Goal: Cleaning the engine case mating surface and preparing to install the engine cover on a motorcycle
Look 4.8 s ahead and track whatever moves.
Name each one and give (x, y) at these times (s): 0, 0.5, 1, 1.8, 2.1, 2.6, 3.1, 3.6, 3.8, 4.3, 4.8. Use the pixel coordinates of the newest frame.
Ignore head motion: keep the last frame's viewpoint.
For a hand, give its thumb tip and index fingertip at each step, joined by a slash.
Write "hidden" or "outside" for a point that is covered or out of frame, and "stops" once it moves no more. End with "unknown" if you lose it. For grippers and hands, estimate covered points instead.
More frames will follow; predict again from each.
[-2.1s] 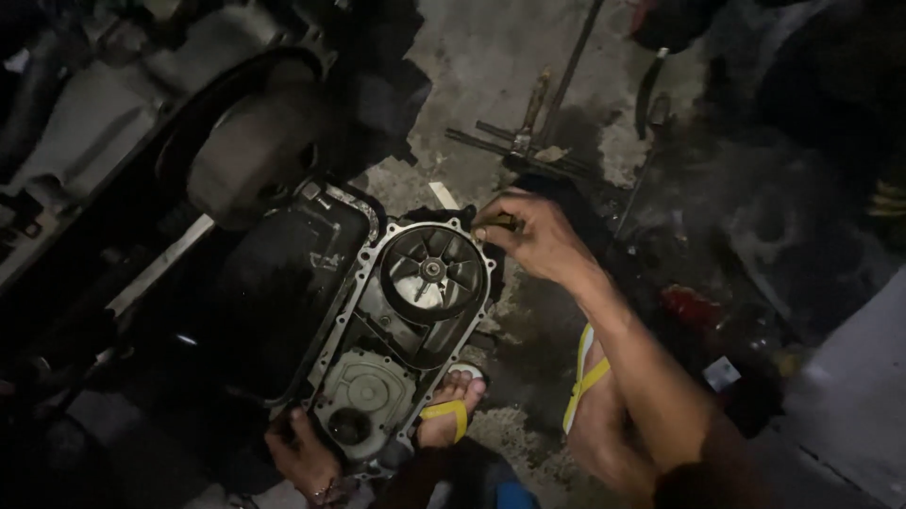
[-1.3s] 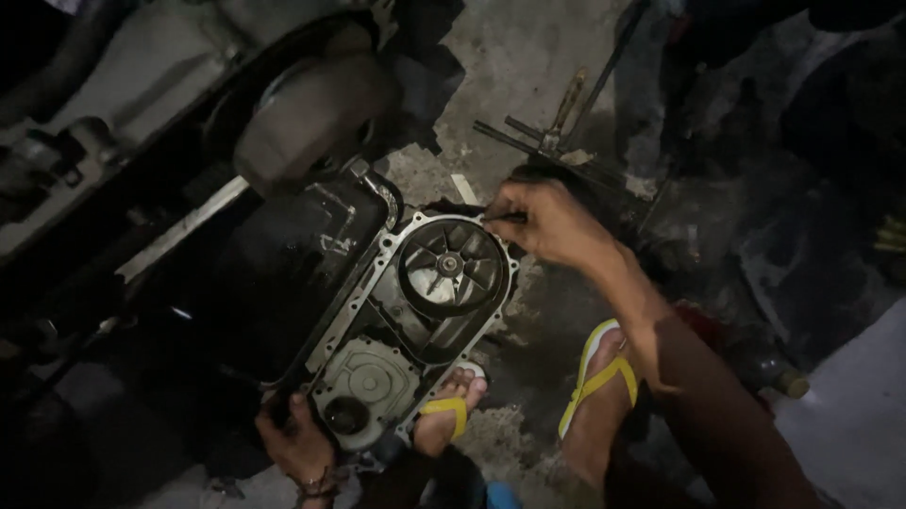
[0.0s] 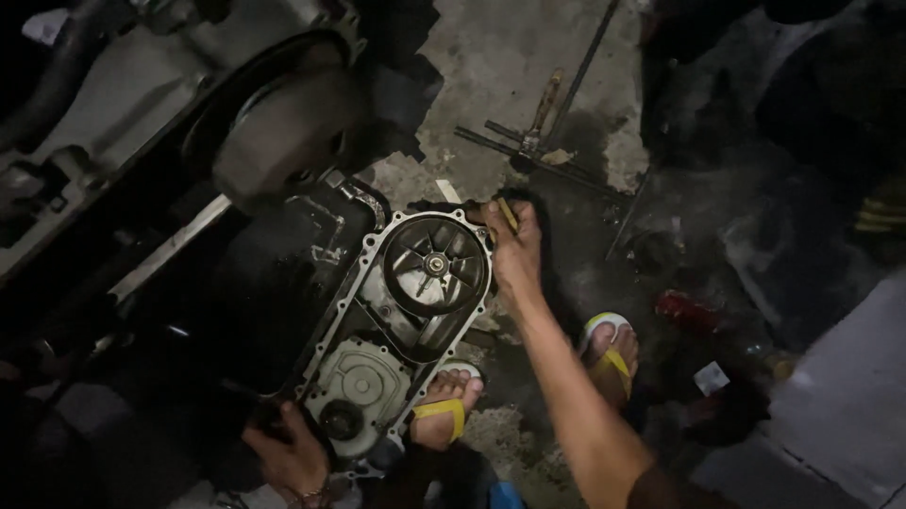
small piece of sandpaper: (507, 213) (515, 226) (490, 278) (483, 248) (475, 240) (468, 232) (481, 239) (480, 266) (480, 280) (486, 283) (484, 287)
left hand: (287, 408)/(249, 421) (439, 271)/(419, 224) (486, 290)/(471, 296) (477, 230)/(469, 244) (449, 222)/(448, 210) (450, 207)/(448, 198) (448, 205)/(442, 205) (477, 276)/(476, 257) (478, 284)/(471, 263) (478, 294)/(468, 269) (472, 294)/(451, 274)
right hand: (493, 209)/(494, 210) (517, 218)/(522, 219) (486, 287)/(491, 273) (487, 259)/(483, 237) (485, 263)/(480, 234) (484, 254)/(473, 225) (498, 259)/(492, 235) (490, 297)/(488, 278) (475, 304)/(482, 282) (492, 295)/(491, 283) (502, 287)/(499, 285)

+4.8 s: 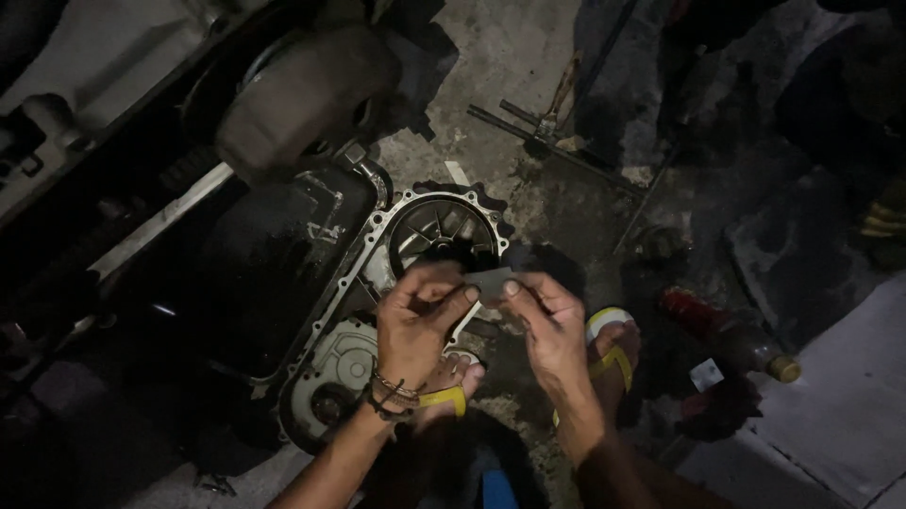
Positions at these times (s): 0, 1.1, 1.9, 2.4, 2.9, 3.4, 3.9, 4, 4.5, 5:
small piece of sandpaper: (490, 284) (491, 296) (488, 236) (484, 229) (485, 228) (487, 220) (483, 224) (485, 226) (484, 225) (525, 243)
left hand: (478, 291)/(455, 269) (483, 303)/(466, 261) (451, 220)/(454, 192) (449, 215)/(455, 189) (452, 215)/(456, 186) (449, 211)/(457, 185) (443, 204)/(453, 191) stops
right hand: (508, 284)/(505, 281) (494, 298)/(498, 292) (491, 241)/(494, 234) (481, 240)/(489, 229) (475, 238)/(481, 227) (472, 232)/(476, 218) (473, 231)/(478, 219) (476, 236)/(477, 217) (474, 236)/(480, 231) (518, 249)/(522, 236)

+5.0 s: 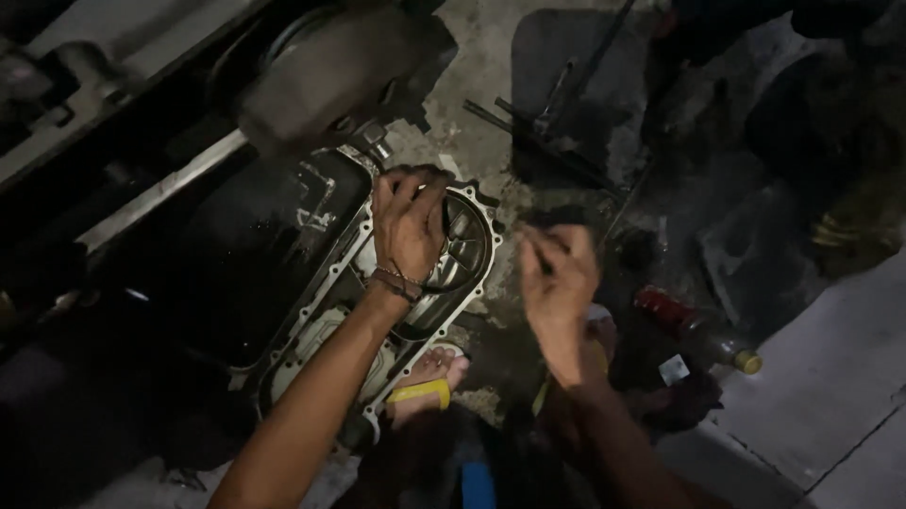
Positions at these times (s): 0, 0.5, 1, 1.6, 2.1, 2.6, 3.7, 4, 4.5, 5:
small piece of sandpaper: (527, 230) (490, 221) (488, 211) (492, 214) (543, 233) (507, 203) (513, 195) (492, 202) stops
left hand: (439, 193)/(450, 178) (438, 195)/(451, 180) (440, 196)/(452, 180) (438, 193)/(451, 181) (445, 190)/(452, 181) (460, 190)/(457, 178) stops
right hand: (520, 236)/(524, 224) (482, 237)/(482, 221) (479, 226)/(476, 210) (486, 224)/(484, 215) (539, 230)/(536, 229) (504, 206)/(507, 201) (526, 196)/(515, 190) (496, 209)/(493, 207) stops

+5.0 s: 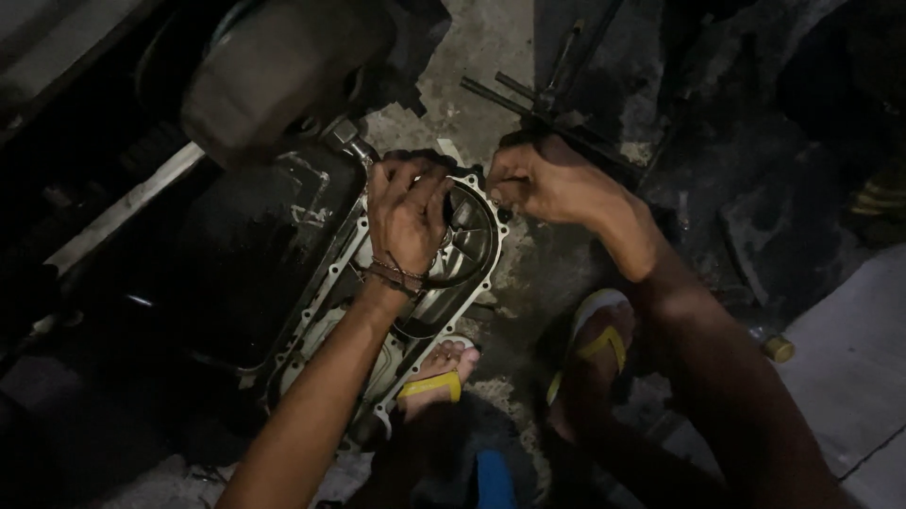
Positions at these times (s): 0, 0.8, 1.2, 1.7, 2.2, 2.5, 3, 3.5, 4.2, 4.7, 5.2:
right hand: (498, 193)/(494, 188) (494, 193)/(491, 179) (499, 198)/(497, 184) (492, 195)/(489, 179) (513, 194)/(504, 192) (532, 198)/(517, 174) (502, 201)/(488, 184) (539, 158)/(539, 150) (522, 213)/(509, 190) (518, 210)/(509, 197) (554, 200)/(551, 185)

